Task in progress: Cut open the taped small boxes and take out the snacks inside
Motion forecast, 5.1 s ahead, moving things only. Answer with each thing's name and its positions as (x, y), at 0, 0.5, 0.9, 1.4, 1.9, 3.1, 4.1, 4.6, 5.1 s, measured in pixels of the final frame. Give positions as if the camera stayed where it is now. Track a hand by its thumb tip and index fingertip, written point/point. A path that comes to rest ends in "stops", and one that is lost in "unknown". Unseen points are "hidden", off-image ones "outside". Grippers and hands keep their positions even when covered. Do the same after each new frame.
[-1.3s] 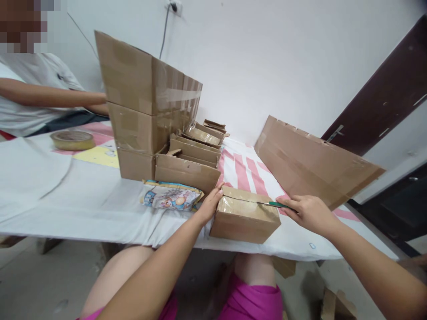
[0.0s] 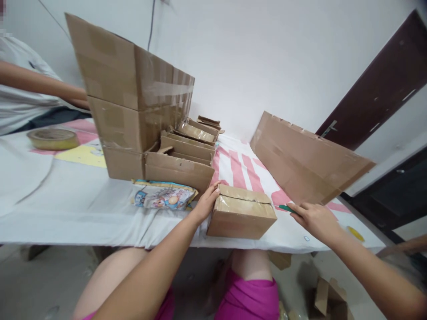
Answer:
green utility knife: (286, 208) (279, 225) (281, 240) stops
left hand: (220, 189)/(223, 182) (219, 188)/(220, 181) (223, 195)/(219, 188) (223, 196)/(222, 191) (224, 195)/(222, 193) (222, 193)/(225, 190) (226, 205)/(229, 201) stops
right hand: (293, 213)/(289, 205) (278, 226)/(277, 219) (279, 200)/(275, 198) (244, 195)/(244, 193) (250, 196)/(245, 200) (300, 239)/(300, 236) (236, 206)/(232, 206) (234, 198)/(232, 200) (235, 194)/(233, 196)

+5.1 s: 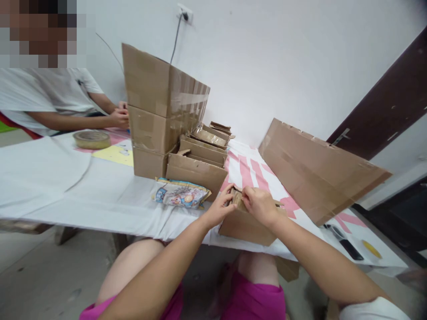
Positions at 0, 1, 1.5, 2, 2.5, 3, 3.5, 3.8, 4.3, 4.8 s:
left hand: (238, 206)/(242, 201) (239, 207)/(241, 204) (240, 208)/(241, 207) (240, 208)/(241, 207) (240, 207)/(242, 204) (241, 207)/(243, 205) (240, 208)/(240, 209) (241, 208)/(241, 208) (241, 208)/(240, 209) (241, 207)/(235, 212)
right hand: (245, 196)/(244, 197) (246, 198)/(245, 198) (244, 200)/(240, 195) (262, 191)/(260, 189) (260, 204)/(254, 206) (254, 202)/(252, 205) (250, 201)/(251, 205) (252, 201)/(252, 202) (250, 202)/(248, 201) (256, 196)/(254, 196)

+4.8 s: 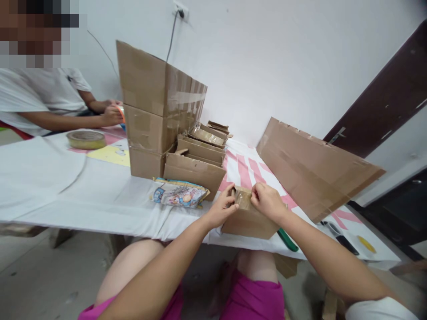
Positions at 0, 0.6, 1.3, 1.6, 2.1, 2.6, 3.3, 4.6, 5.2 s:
small taped cardboard box: (250, 215) (255, 214) (255, 214) (254, 214) (255, 214) (257, 213) (259, 213) (257, 208) (262, 210)
yellow snack box: hidden hidden hidden hidden hidden hidden (260, 205) (253, 201) (289, 192)
left hand: (240, 205)/(234, 211) (239, 206)/(238, 209) (239, 204)/(240, 195) (239, 205)/(240, 196) (239, 205)/(239, 196) (236, 201)/(235, 193) (247, 214)/(242, 221) (240, 227)/(230, 180) (240, 228)/(228, 181)
right hand: (254, 194)/(253, 194) (309, 226)/(305, 227) (309, 258)/(299, 244) (309, 251)/(301, 242) (312, 261)/(303, 247) (303, 238)/(300, 233) (299, 222)/(286, 225) (259, 211)/(260, 199) (297, 201)/(296, 197)

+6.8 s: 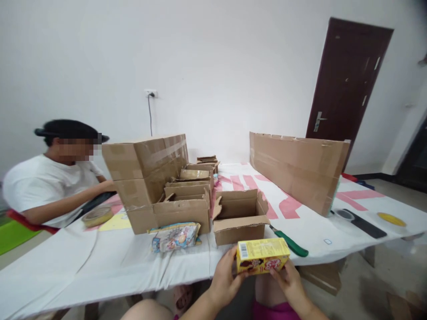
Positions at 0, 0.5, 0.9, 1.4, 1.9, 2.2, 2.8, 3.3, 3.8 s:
yellow snack box: (262, 256) (244, 180) (284, 205) (253, 244) (253, 244) (255, 246) (253, 248) (254, 251) (254, 254)
blue printed snack bag: (174, 237) (174, 237) (174, 237) (174, 237) (174, 237) (174, 237) (181, 229) (189, 214) (189, 205)
open empty cardboard box: (182, 212) (182, 212) (182, 212) (182, 212) (182, 212) (182, 212) (185, 208) (194, 193) (196, 187)
left hand: (243, 273)/(242, 247) (241, 185)/(234, 176) (226, 230)/(225, 212) (218, 248)/(209, 233) (223, 248)/(213, 232) (226, 253)/(212, 232) (195, 236)/(196, 216) (208, 216)/(203, 203) (203, 207)/(201, 195)
right hand: (273, 267)/(273, 255) (250, 187)/(254, 183) (285, 218)/(282, 208) (265, 252)/(265, 238) (264, 254)/(264, 241) (266, 256)/(266, 242) (264, 257)/(264, 243) (264, 260)/(264, 243) (265, 262)/(265, 244)

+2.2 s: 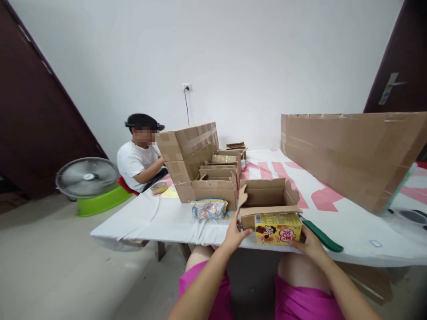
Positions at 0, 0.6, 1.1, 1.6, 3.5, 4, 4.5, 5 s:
small taped cardboard box: (267, 204) (264, 207) (264, 207) (264, 207) hidden (214, 187) stops
yellow snack box: (278, 228) (276, 231) (277, 234) (277, 237) (275, 229) (273, 228) (214, 202) (211, 198)
blue printed snack bag: (209, 209) (213, 203) (219, 191) (220, 184) hidden hidden hidden hidden
open empty cardboard box: (214, 188) (215, 187) (222, 176) (224, 170) (218, 173) stops
left hand: (250, 229)/(238, 210) (224, 211)/(224, 195) (235, 196)/(230, 185) (231, 188)/(229, 177) unknown

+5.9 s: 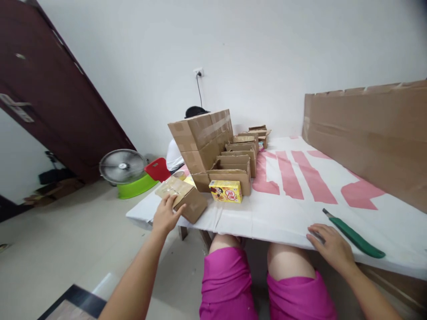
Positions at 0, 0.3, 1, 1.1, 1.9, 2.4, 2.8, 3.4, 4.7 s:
green utility knife: (355, 236) (355, 236) (355, 236) (355, 236) (355, 236) (355, 236) (355, 236) (355, 236) (279, 199)
small cardboard box with shiny tape: (181, 198) (214, 214) (267, 211) (266, 210) (268, 215) stops
left hand: (184, 204)/(177, 196) (224, 221)/(214, 208) (245, 200)/(243, 194) (237, 195)/(235, 193) (239, 210)/(243, 202) (241, 211)/(247, 199) stops
right hand: (308, 234)/(308, 230) (308, 233)/(308, 230) (308, 233)/(308, 229) (308, 232)/(308, 229) (314, 204)/(312, 198) (258, 198)/(246, 197) (259, 198)/(256, 201) (317, 192)/(317, 188) (287, 198)/(273, 197)

